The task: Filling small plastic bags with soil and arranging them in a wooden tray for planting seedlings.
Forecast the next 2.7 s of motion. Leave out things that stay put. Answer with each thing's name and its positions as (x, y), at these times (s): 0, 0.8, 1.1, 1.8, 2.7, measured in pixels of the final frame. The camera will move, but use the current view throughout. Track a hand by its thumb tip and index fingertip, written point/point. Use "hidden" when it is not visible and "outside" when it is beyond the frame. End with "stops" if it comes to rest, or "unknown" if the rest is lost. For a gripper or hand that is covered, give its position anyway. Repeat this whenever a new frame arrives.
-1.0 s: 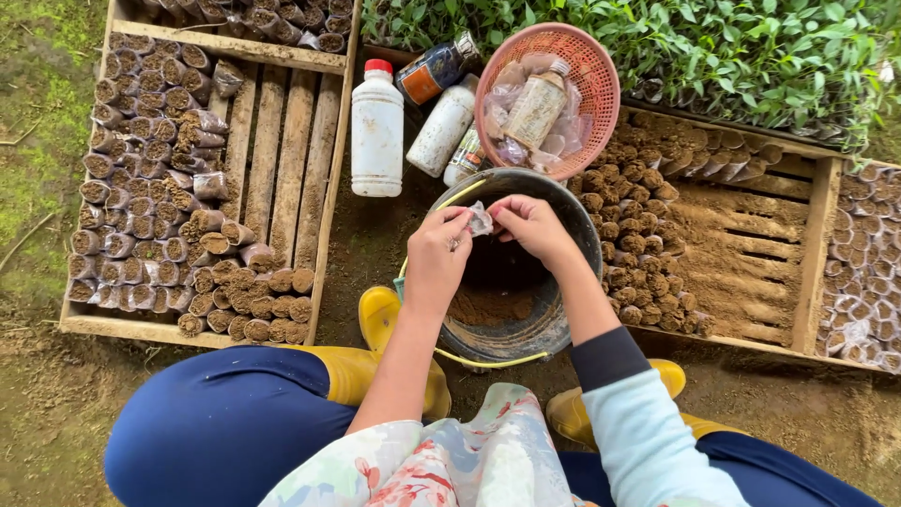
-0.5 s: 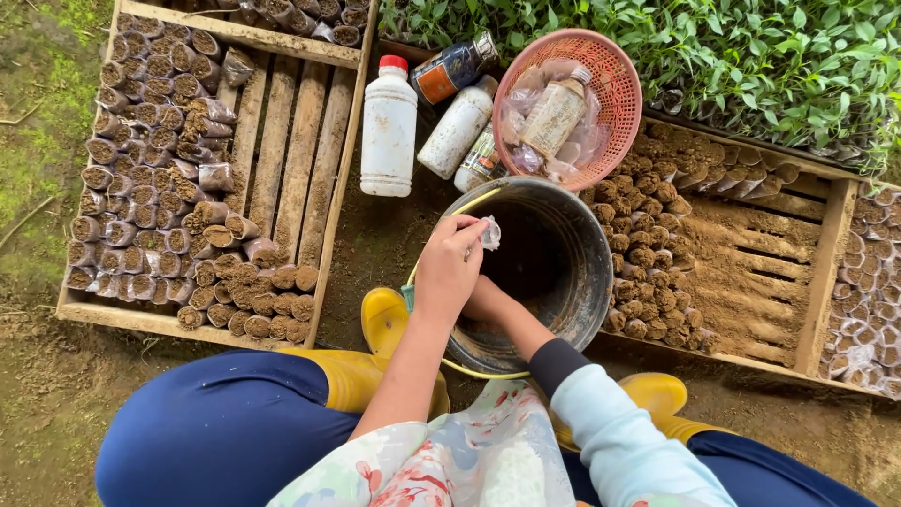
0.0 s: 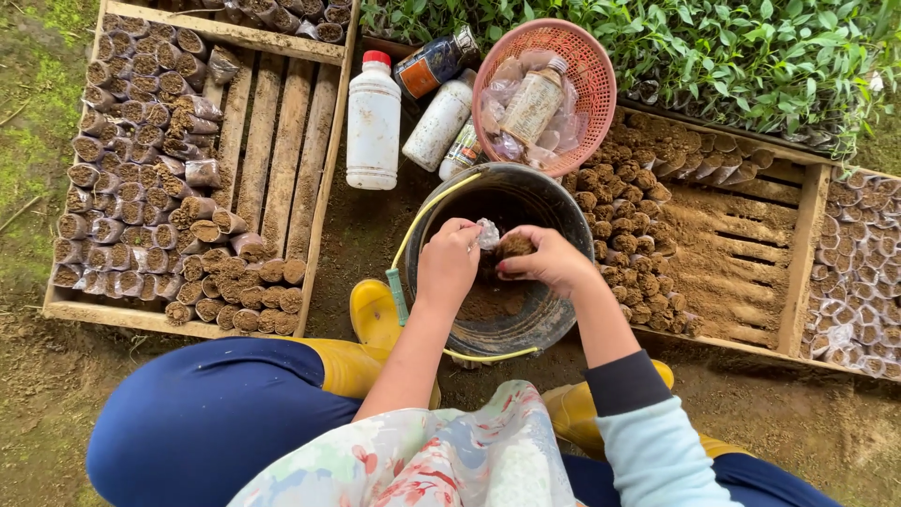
small clear plastic bag: (487, 235) (480, 247) (482, 248) (475, 243) (469, 215)
handful of brown soil: (515, 245) (503, 237) (500, 240) hidden (474, 211)
left hand: (472, 246)/(481, 232) (481, 252)/(489, 232) (482, 257)/(492, 234) (480, 251)/(489, 231) (478, 230)/(475, 205)
right hand: (496, 270)/(498, 241) (499, 252)/(491, 231) (500, 256)/(494, 234) (490, 246)/(498, 230) (503, 214)/(495, 208)

